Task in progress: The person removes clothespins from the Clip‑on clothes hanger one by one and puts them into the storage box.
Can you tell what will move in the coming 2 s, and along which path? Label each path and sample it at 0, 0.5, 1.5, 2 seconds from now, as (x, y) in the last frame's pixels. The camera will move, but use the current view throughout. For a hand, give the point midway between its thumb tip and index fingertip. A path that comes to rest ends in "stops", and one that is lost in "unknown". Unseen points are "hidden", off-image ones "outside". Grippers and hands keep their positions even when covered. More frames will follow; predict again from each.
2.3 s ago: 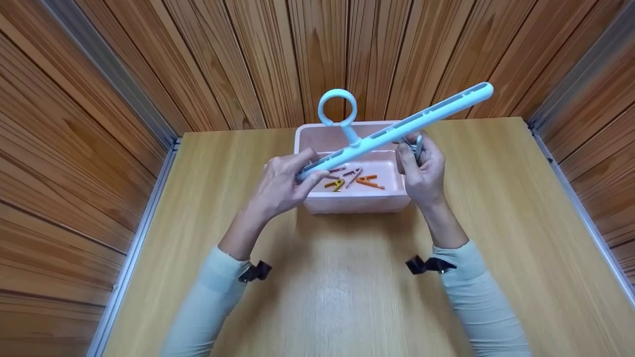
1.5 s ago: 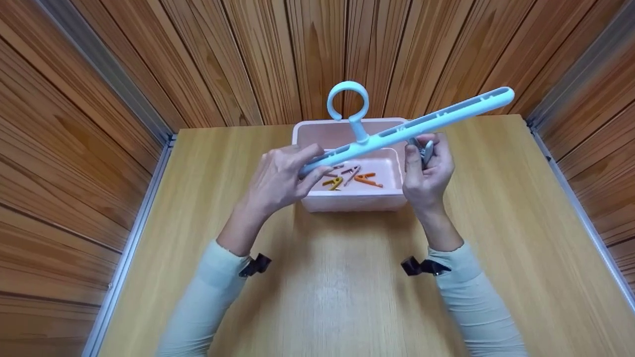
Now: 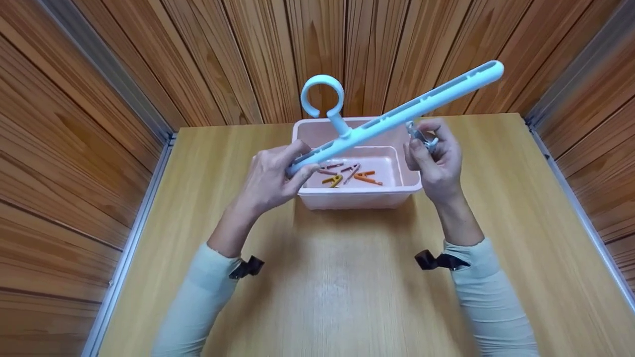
light blue plastic clothes hanger: (358, 135) (345, 124) stops
pale blue-gray clothespin: (423, 138) (423, 136) (402, 110) (392, 117)
right hand: (414, 138) (414, 138) (393, 108) (380, 116)

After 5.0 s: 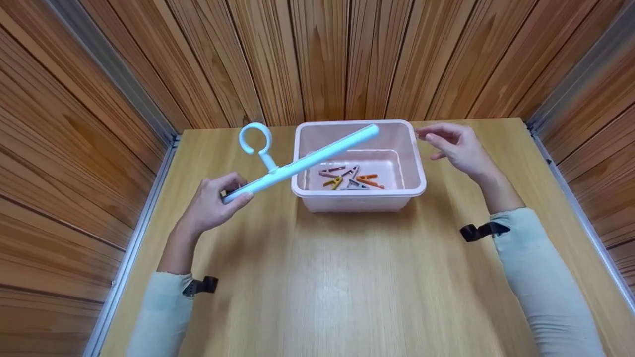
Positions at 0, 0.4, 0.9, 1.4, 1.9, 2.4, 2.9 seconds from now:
light blue plastic clothes hanger: (283, 173) (258, 176) (245, 196) (265, 223) (298, 244) (328, 258) (345, 263)
left hand: (255, 193) (236, 200) (226, 220) (239, 239) (270, 252) (298, 261) (316, 265)
right hand: (427, 134) (440, 139) (455, 149) (467, 151) (473, 154) (478, 164) (486, 159)

